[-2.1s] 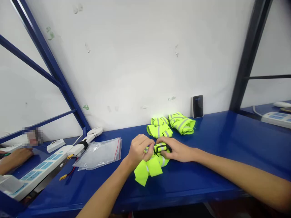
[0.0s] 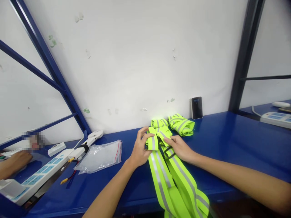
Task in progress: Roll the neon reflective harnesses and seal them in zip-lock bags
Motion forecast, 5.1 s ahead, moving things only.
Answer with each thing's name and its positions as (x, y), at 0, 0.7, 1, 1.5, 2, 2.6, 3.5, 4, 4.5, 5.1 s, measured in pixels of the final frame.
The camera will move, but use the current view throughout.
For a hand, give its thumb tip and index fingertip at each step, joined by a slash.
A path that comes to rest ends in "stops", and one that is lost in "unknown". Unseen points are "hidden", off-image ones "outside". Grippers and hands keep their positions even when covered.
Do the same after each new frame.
neon yellow reflective harness: (170, 173) (170, 173) (167, 171) (165, 170) (162, 168) (163, 171) (162, 173) (162, 173) (162, 175) (159, 173)
left hand: (153, 145)/(155, 135) (153, 136)/(159, 138) (150, 139)/(155, 139) (152, 136)/(152, 135) (147, 137)/(148, 133) (155, 140)/(150, 134) (152, 137)/(151, 132) (154, 137)/(150, 134) (153, 137)/(151, 132) (152, 136)/(149, 132)
right hand: (162, 140)/(165, 148) (166, 136)/(162, 132) (165, 135)/(162, 129) (159, 136)/(156, 137) (157, 136)/(153, 135) (159, 137)/(157, 137) (155, 137)/(152, 132) (153, 138)/(154, 131) (155, 138)/(153, 128) (152, 141)/(152, 131)

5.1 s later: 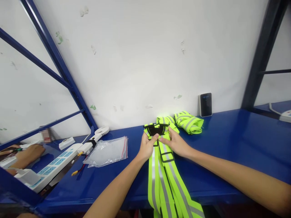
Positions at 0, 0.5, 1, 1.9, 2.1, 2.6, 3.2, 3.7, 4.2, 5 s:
neon yellow reflective harness: (166, 170) (165, 171) (168, 170) (172, 170) (172, 171) (175, 170) (172, 170) (168, 167) stops
left hand: (158, 133)/(155, 129) (158, 133)/(155, 132) (156, 139)/(151, 130) (161, 137)/(159, 134) (160, 137)/(158, 134) (159, 135)/(159, 131) (160, 138)/(148, 123) (157, 135)/(153, 130) (156, 135)/(153, 130) (156, 136)/(155, 125)
right hand: (159, 138)/(158, 128) (161, 132)/(159, 132) (162, 128)/(158, 130) (166, 125)/(160, 125) (166, 125)/(160, 126) (168, 125)/(163, 124) (163, 134)/(159, 126) (161, 135)/(157, 130) (160, 137)/(158, 132) (163, 129)/(160, 125)

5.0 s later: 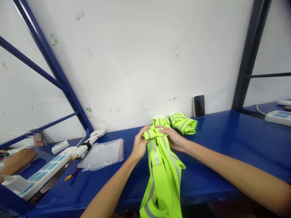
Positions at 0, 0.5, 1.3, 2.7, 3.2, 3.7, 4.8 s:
neon yellow reflective harness: (162, 167) (161, 161) (162, 157) (156, 162) (154, 164) (153, 164) (150, 154)
left hand: (152, 138)/(150, 127) (155, 137)/(157, 134) (158, 142)/(158, 137) (158, 138)/(159, 135) (158, 141)/(157, 136) (157, 143)/(155, 137) (150, 137)/(150, 135)
right hand: (158, 131)/(155, 127) (159, 129)/(157, 126) (164, 122)/(164, 119) (158, 135)/(155, 130) (157, 138)/(155, 134) (162, 138)/(153, 134) (159, 141)/(150, 130)

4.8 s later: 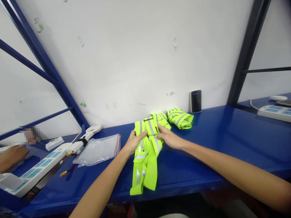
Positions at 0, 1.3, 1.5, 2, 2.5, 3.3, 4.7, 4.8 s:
neon yellow reflective harness: (147, 148) (146, 139) (147, 141) (147, 141) (151, 135) (151, 136) (154, 137) (157, 136)
left hand: (147, 132)/(147, 130) (148, 130)/(144, 126) (149, 131)/(146, 128) (147, 132)/(147, 125) (151, 132)/(150, 125) (151, 133)/(149, 125) (156, 141)/(152, 125) (158, 139)/(152, 123)
right hand: (156, 136)/(147, 125) (157, 120)/(148, 124) (156, 122)/(150, 124) (155, 131)/(153, 124) (159, 131)/(156, 117) (161, 133)/(154, 117) (154, 133)/(153, 124) (154, 129)/(154, 122)

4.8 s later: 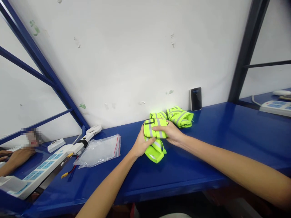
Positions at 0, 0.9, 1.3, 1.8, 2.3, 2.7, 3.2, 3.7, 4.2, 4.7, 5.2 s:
neon yellow reflective harness: (155, 136) (155, 129) (157, 128) (156, 134) (159, 144) (159, 144) (160, 138) (161, 135) (163, 142) (161, 142) (162, 144)
left hand: (157, 139)/(150, 122) (161, 137)/(159, 130) (162, 136)/(166, 137) (162, 138)/(166, 140) (154, 140)/(168, 145) (150, 134)/(165, 139) (157, 142)/(170, 142) (165, 141)/(169, 140) (160, 147)/(162, 140) (157, 134)/(159, 135) (158, 138)/(160, 140)
right hand: (153, 129)/(153, 122) (154, 121)/(155, 117) (156, 121)/(159, 113) (154, 132)/(150, 125) (161, 144)/(152, 137) (163, 156)/(153, 139) (160, 137)/(156, 131) (161, 134)/(159, 129) (160, 140)/(155, 134) (159, 135)/(156, 134) (156, 136)/(156, 137)

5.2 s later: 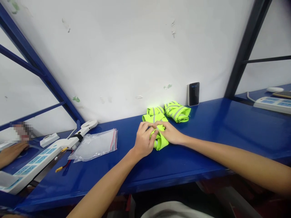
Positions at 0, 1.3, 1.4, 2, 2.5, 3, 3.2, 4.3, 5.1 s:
neon yellow reflective harness: (159, 138) (156, 137) (156, 136) (155, 136) (154, 138) (152, 137) (151, 137) (157, 128) (152, 142)
clear zip-lock bag: (96, 145) (96, 145) (96, 145) (96, 145) (96, 145) (96, 145) (96, 145) (128, 141) (128, 144)
left hand: (156, 132)/(157, 134) (152, 129)/(152, 130) (152, 129)/(152, 129) (150, 125)/(147, 129) (147, 125)/(145, 125) (113, 136)/(113, 123) (107, 153)/(108, 126) (151, 146)/(144, 114) (156, 155)/(157, 127)
right hand: (153, 130)/(153, 131) (152, 142)/(148, 126) (152, 142)/(148, 127) (153, 143)/(147, 122) (152, 146)/(144, 131) (153, 142)/(149, 130) (154, 144)/(149, 134) (163, 131)/(156, 129) (156, 143)/(148, 142)

